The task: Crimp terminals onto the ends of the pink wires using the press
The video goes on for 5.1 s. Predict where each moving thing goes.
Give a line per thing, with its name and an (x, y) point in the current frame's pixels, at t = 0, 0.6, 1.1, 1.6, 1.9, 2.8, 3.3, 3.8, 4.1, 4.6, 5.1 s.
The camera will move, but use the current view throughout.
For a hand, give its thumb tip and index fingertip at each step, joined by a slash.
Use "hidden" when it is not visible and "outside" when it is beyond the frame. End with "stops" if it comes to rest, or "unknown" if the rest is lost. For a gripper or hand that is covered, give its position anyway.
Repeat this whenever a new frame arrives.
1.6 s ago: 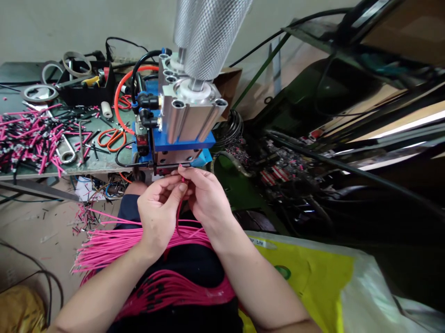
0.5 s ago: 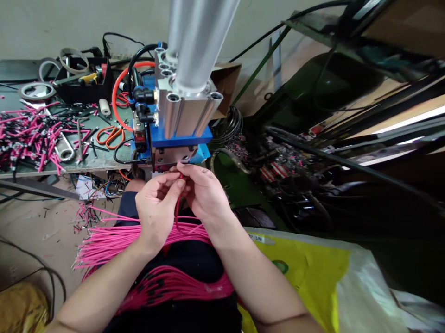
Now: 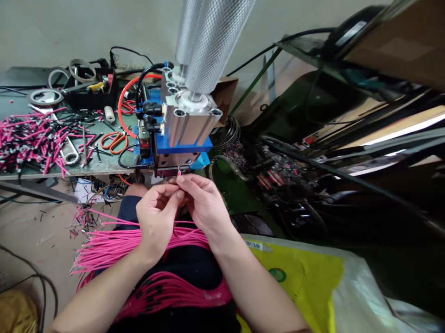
pink wire: (179, 178) (176, 187) (180, 190) (178, 179) (178, 179) (176, 206) (177, 200) (178, 182) (175, 197) (214, 209) (215, 207)
left hand: (185, 191)/(180, 189) (177, 195)/(173, 196) (182, 197)/(176, 200) (183, 187)/(173, 189) (184, 183)/(174, 185) (184, 183)/(175, 184) (183, 183)/(175, 184) (184, 193)/(173, 195) (179, 207)/(169, 209) (136, 223)/(136, 215) (122, 227)/(125, 227)
right hand: (177, 177)/(174, 181) (177, 183)/(177, 181) (179, 182)/(186, 182) (177, 175)/(176, 177) (179, 174)/(179, 177) (182, 172)/(184, 179) (181, 172)/(182, 178) (177, 184)/(176, 187) (173, 199)/(167, 199) (213, 220)/(209, 218) (229, 198)/(232, 206)

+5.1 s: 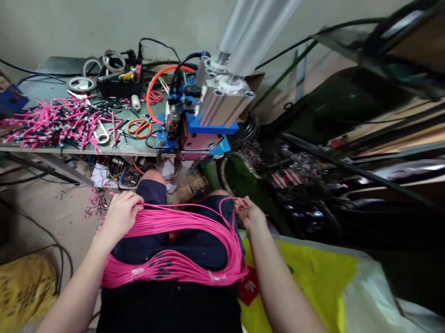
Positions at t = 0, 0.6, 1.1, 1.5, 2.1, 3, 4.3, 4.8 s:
pink wire: (174, 205) (172, 198) (213, 204) (172, 193) (185, 199) (198, 202) (191, 195) (191, 200)
pink wire: hidden hidden (152, 208) (128, 201) stops
left hand: (141, 204)/(144, 204) (142, 197)/(150, 199) (128, 203)/(136, 199) (162, 185)/(165, 181) (190, 192)/(178, 187) (198, 201)/(193, 208) (202, 200)/(189, 198) (190, 199)/(196, 201)
right hand: (243, 191)/(246, 200) (184, 201)/(180, 189) (173, 186)/(170, 192) (175, 197)/(170, 199) (188, 188)/(185, 187) (200, 198)/(197, 202) (193, 190)/(194, 196) (195, 198)/(197, 203)

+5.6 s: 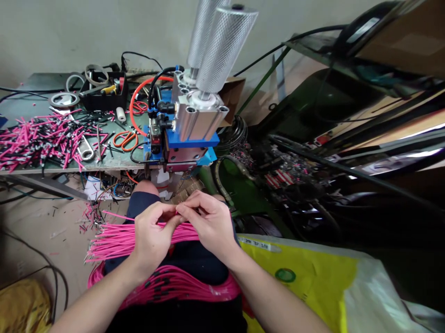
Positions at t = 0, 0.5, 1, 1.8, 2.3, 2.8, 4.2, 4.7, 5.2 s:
pink wire: (178, 215) (177, 205) (180, 205) (182, 209) (192, 200) (194, 199) (190, 208) (196, 210) (220, 199)
pink wire: (120, 216) (120, 216) (120, 216) (120, 216) (120, 216) (120, 216) (120, 216) (120, 216) (135, 223)
left hand: (184, 214)/(181, 213) (173, 207)/(181, 208) (181, 208)/(183, 208) (189, 195)/(186, 191) (196, 182)/(192, 173) (198, 179)/(192, 173) (198, 196)/(193, 194) (172, 217)/(172, 208) (120, 218)/(125, 223)
right hand: (178, 207)/(182, 213) (184, 202)/(183, 214) (179, 200)/(184, 198) (181, 183)/(181, 184) (187, 166)/(186, 169) (190, 165)/(187, 168) (187, 183)/(184, 183) (201, 222)/(193, 222) (222, 194)/(227, 184)

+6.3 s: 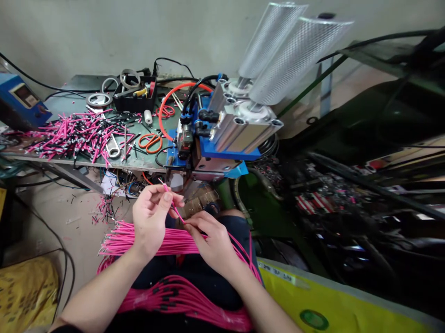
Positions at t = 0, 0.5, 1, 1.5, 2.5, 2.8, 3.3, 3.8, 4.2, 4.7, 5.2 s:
pink wire: (179, 215) (201, 207) (206, 217) (207, 275) (219, 281) (221, 275) (220, 271) stops
left hand: (170, 191)/(165, 190) (199, 210)/(201, 215) (197, 217)/(205, 225) (203, 210)/(207, 213) (213, 197)/(209, 192) (219, 190)/(214, 185) (221, 189)/(216, 184) (223, 189)/(216, 184) (225, 191)/(220, 183) (224, 192)/(217, 181) (225, 192)/(215, 181)
right hand: (190, 222)/(183, 226) (205, 204)/(201, 206) (212, 213)/(210, 218) (210, 201)/(212, 208) (212, 180)/(208, 185) (214, 173)/(207, 177) stops

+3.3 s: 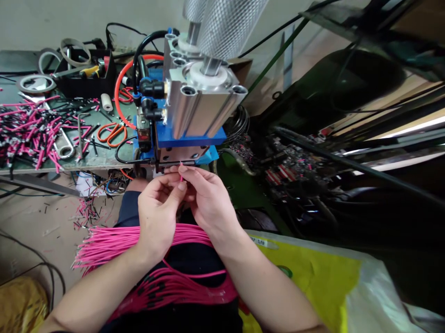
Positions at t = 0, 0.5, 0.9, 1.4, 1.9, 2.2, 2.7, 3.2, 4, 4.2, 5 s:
pink wire: (191, 276) (192, 274) (190, 274) (190, 275) (192, 276) (191, 278) (192, 275) (192, 275) (189, 282) (191, 287) (215, 251)
left hand: (189, 182)/(183, 177) (190, 182)/(183, 177) (191, 185)/(186, 176) (191, 185)/(184, 174) (192, 186)/(182, 174) (191, 185)/(182, 174) (191, 185)/(183, 173) (191, 185)/(183, 172) (186, 197)/(178, 187) (189, 200)/(181, 193) (191, 251)/(191, 232)
right hand: (178, 165)/(173, 169) (177, 166)/(176, 170) (178, 165)/(178, 169) (177, 166)/(178, 172) (177, 165)/(176, 170) (177, 164)/(175, 170) (177, 165)/(175, 171) (177, 165)/(175, 171) (175, 180)/(172, 180) (176, 186)/(172, 184) (166, 258)/(162, 238)

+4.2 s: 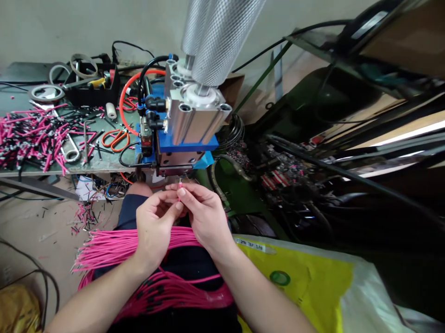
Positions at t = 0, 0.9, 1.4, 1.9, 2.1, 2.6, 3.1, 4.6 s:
pink wire: (189, 281) (212, 248) (159, 244) (151, 213) (150, 210) (229, 206) hidden hidden
pink wire: hidden hidden hidden hidden hidden hidden (129, 230) (164, 218)
left hand: (188, 201)/(181, 195) (190, 245)/(190, 230) (151, 222)/(155, 219) (146, 214)/(149, 212) (147, 212)/(148, 210) (121, 227)/(129, 223) (113, 227)/(117, 233) (163, 222)/(171, 232)
right hand: (176, 188)/(172, 186) (165, 258)/(162, 239) (163, 255)/(162, 263) (159, 268)/(158, 278) (159, 265)/(159, 275) (236, 202)/(238, 203) unknown

